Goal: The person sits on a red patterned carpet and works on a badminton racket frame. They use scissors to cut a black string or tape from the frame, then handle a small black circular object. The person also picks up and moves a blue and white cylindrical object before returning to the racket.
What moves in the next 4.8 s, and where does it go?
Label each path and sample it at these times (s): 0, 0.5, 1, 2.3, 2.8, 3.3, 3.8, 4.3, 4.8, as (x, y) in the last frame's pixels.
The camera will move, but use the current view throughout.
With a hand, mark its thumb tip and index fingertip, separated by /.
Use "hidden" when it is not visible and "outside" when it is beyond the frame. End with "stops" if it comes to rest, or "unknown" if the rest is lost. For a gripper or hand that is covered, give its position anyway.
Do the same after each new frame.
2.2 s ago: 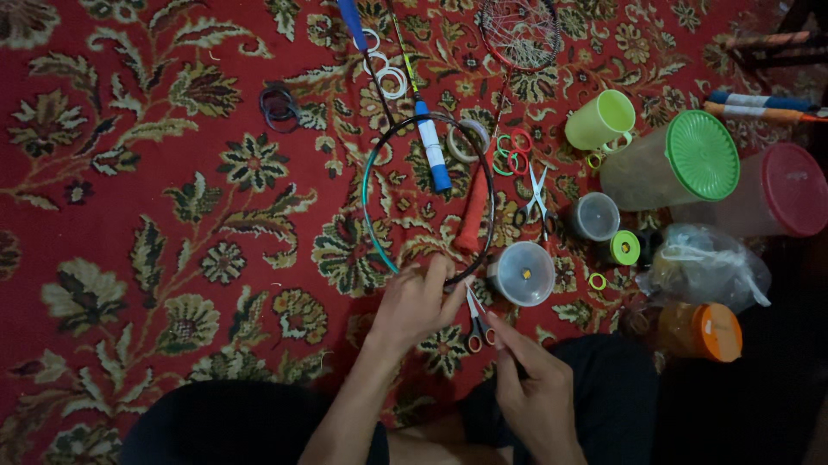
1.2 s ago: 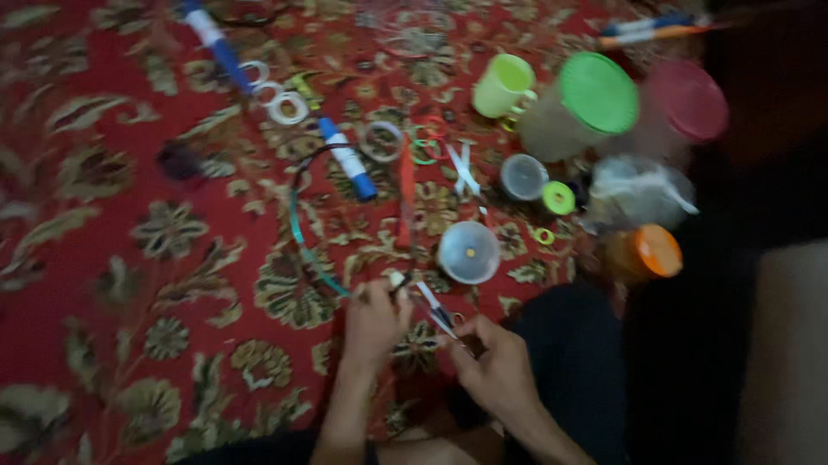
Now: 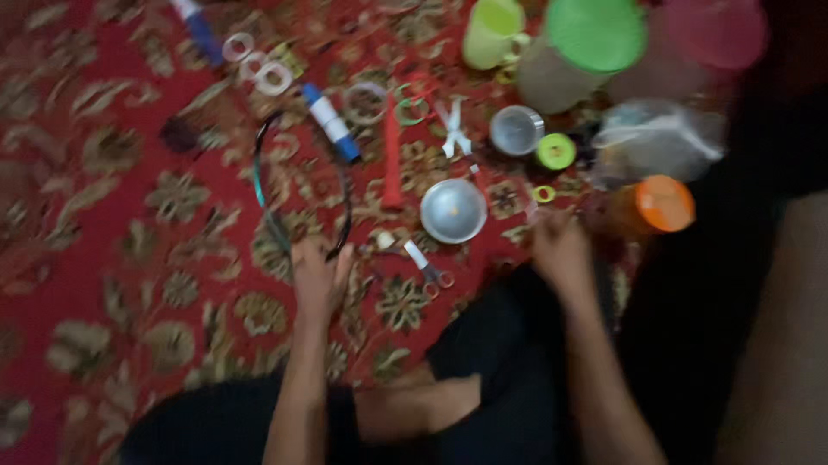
teal and black unstrung racket with blue grip: (265, 125) (262, 151) (253, 153) stops
small scissors with black and orange handles: (427, 269) (422, 256) hidden (460, 231) stops
coil of dark racket string: (179, 133) (179, 133) (179, 133) (224, 170) (369, 264) (359, 266) (351, 239) (381, 226) (401, 237)
coil of dark racket string: hidden hidden hidden (216, 170) (364, 266) (343, 268) (322, 250) (316, 254) (352, 280)
small coil of dark purple string: hidden hidden hidden (220, 168) (370, 265) (351, 275) (329, 251) (329, 256) (321, 260)
left hand: (348, 249)/(327, 249) (365, 258)/(339, 251) (456, 232)/(424, 229) (239, 183)/(238, 182) (368, 277)/(362, 259) (331, 265)/(335, 250) (316, 252)/(306, 241) (320, 258)/(309, 240) (362, 287)/(366, 279)
right hand: (533, 225)/(531, 227) (420, 237)/(430, 216) (433, 214)/(435, 211) (386, 231)/(388, 231) (405, 229)/(407, 225) (386, 238)/(381, 236) (384, 229)/(385, 221) (399, 213)/(399, 212) (428, 223)/(425, 225)

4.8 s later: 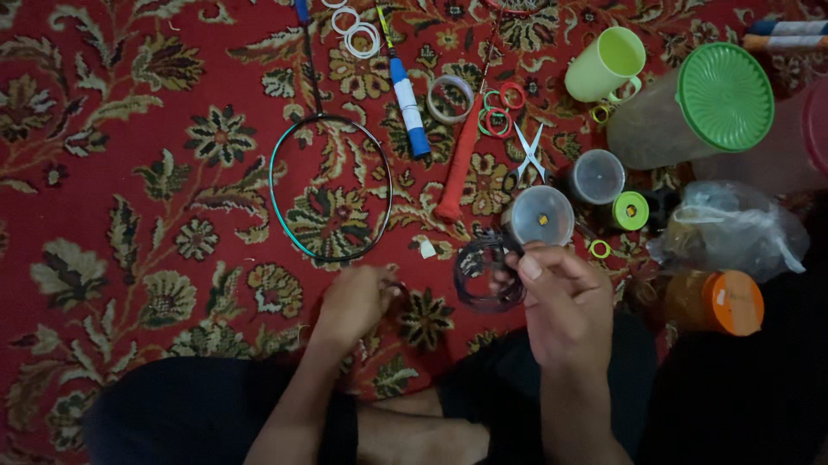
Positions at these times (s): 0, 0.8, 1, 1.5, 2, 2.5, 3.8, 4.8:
coil of dark racket string: (489, 274) (468, 280) (467, 274) (469, 292) (470, 302) (463, 308) (460, 302) (427, 300)
coil of dark racket string: (391, 287) (388, 298) (347, 317) (405, 342) (422, 360) (421, 358) (418, 353) (404, 341)
small coil of dark purple string: (390, 271) (382, 283) stops
left hand: (392, 293)/(396, 284) (410, 282)/(409, 261) (349, 291)/(374, 284) (449, 319)/(448, 326) (442, 324)/(438, 340) (443, 327)/(447, 322) (439, 321)/(438, 322) (431, 312)/(433, 313)
right hand: (521, 267)/(514, 266) (518, 277)/(497, 258) (505, 286)/(502, 245) (505, 310)/(512, 264) (504, 318)/(512, 275) (493, 327)/(493, 317) (490, 322)/(483, 300) (463, 305)/(447, 280)

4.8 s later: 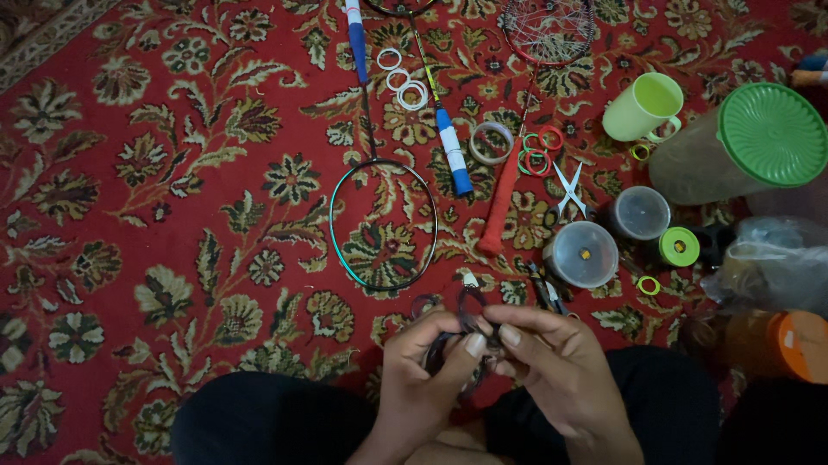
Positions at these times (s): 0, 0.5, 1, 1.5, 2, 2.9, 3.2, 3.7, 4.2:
coil of dark racket string: (475, 323) (468, 333) (501, 331) (513, 327) (510, 347) (499, 340) (511, 329) (513, 338) (506, 327)
left hand: (477, 336)/(480, 337) (432, 324)/(459, 290) (468, 334)/(474, 297) (468, 343)/(478, 329) (466, 351)/(467, 322) (458, 344)/(470, 331) (466, 349)/(473, 336) (481, 374)/(497, 352) (484, 368)/(491, 349)
right hand: (507, 333)/(491, 310) (529, 325)/(511, 315) (530, 334)/(515, 350) (556, 314)/(515, 316) (538, 334)/(530, 348) (532, 339)/(518, 346) (553, 320)/(521, 320) (548, 325)/(541, 347) (579, 309)/(560, 311)

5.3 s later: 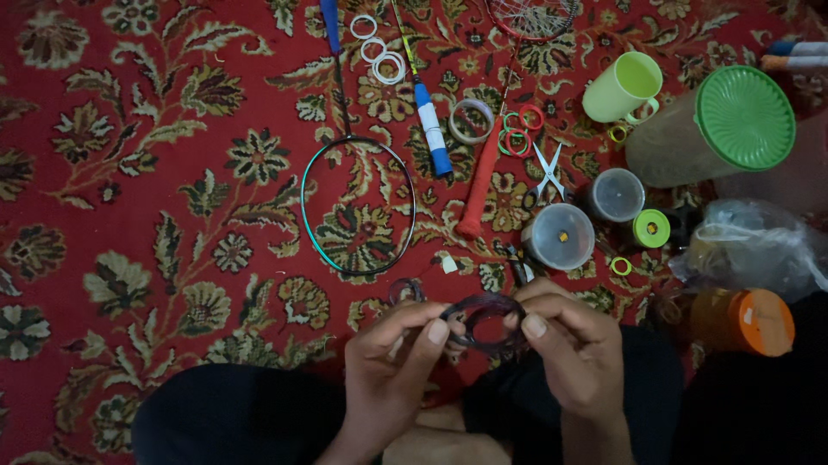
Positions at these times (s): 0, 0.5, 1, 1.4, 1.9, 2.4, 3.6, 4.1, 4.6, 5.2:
coil of dark racket string: (485, 323) (483, 339) (489, 358) (477, 364) (486, 358) (482, 354) (423, 298) (501, 283) hidden hidden
coil of dark racket string: hidden hidden hidden hidden hidden hidden (379, 290) (398, 287) (454, 307) (523, 381)
left hand: (440, 325)/(452, 311) (453, 338)/(458, 328) (470, 354)/(471, 347) (449, 336)/(453, 354) (456, 350)/(470, 346) (465, 352)/(469, 350) (369, 287)/(371, 279) (388, 292)/(388, 284) (416, 323)/(416, 298) (488, 409)/(443, 379)
right hand: (526, 318)/(508, 324) (510, 336)/(507, 348) (503, 348)/(502, 353) (495, 347)/(494, 344) (507, 338)/(502, 338) (500, 343)/(495, 338) (421, 313)/(417, 295) (487, 287)/(485, 271) (484, 296)/(482, 282) (573, 376)/(571, 345)

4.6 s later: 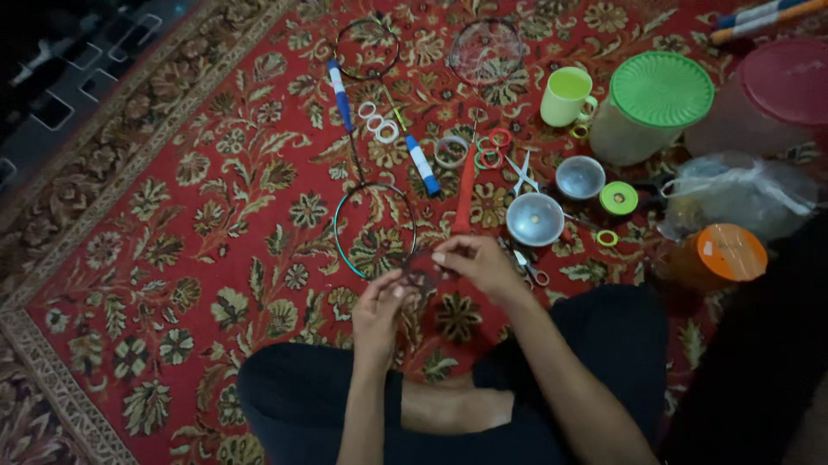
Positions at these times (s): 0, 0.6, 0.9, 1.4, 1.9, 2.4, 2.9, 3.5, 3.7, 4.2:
coil of dark racket string: (422, 273) (430, 284) (444, 285) (440, 299) (440, 305) (417, 302) (389, 319) (413, 313) (417, 302) (374, 304)
left hand: (398, 288)/(399, 274) (420, 311)/(386, 292) (440, 337)/(407, 298) (444, 335)/(454, 318) (447, 335)/(449, 322) (409, 322)/(409, 313) (359, 309)/(374, 315) (391, 308)/(408, 298) (393, 310)/(409, 304) (353, 311)/(365, 300)
right hand: (436, 259)/(434, 251) (449, 270)/(450, 255) (462, 268)/(469, 254) (470, 275)/(458, 262) (456, 289)/(458, 277) (467, 282)/(462, 265) (476, 274)/(464, 269) (437, 307)/(431, 292) (440, 302)/(435, 298) (459, 314)/(464, 319)

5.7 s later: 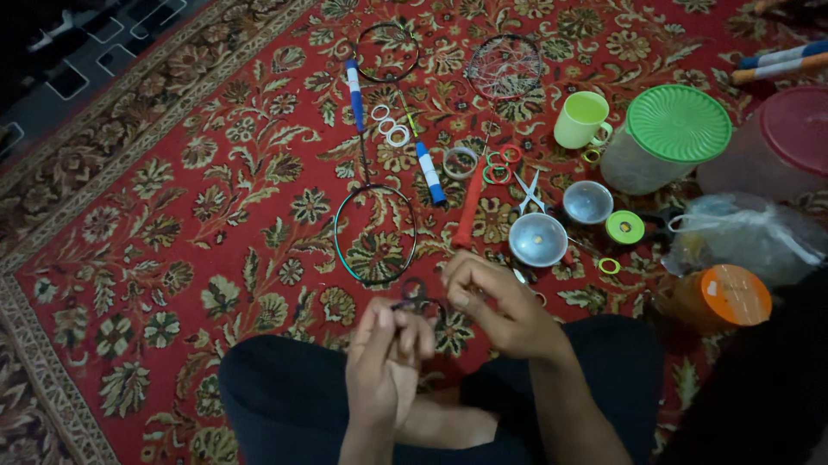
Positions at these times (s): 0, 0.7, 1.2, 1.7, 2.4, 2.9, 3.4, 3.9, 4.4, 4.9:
coil of dark racket string: (418, 316) (417, 322) (357, 313) (393, 317) (280, 308) (359, 322) (412, 319) (413, 333) (276, 319) (251, 310)
left hand: (385, 311)/(403, 319) (390, 296)/(398, 308) (336, 306)/(354, 316) (401, 310)/(416, 315) (260, 297)/(274, 304) (351, 303)/(353, 311) (410, 319)/(408, 319) (427, 331)/(423, 347) (280, 310)/(285, 318) (267, 309)/(276, 310)
right hand: (455, 290)/(459, 306) (427, 303)/(412, 280) (456, 276)/(458, 283) (448, 305)/(446, 316) (535, 238)/(533, 228) (478, 243)/(471, 229) (419, 313)/(400, 307) (424, 307)/(430, 324) (546, 244)/(540, 251) (583, 207)/(584, 206)

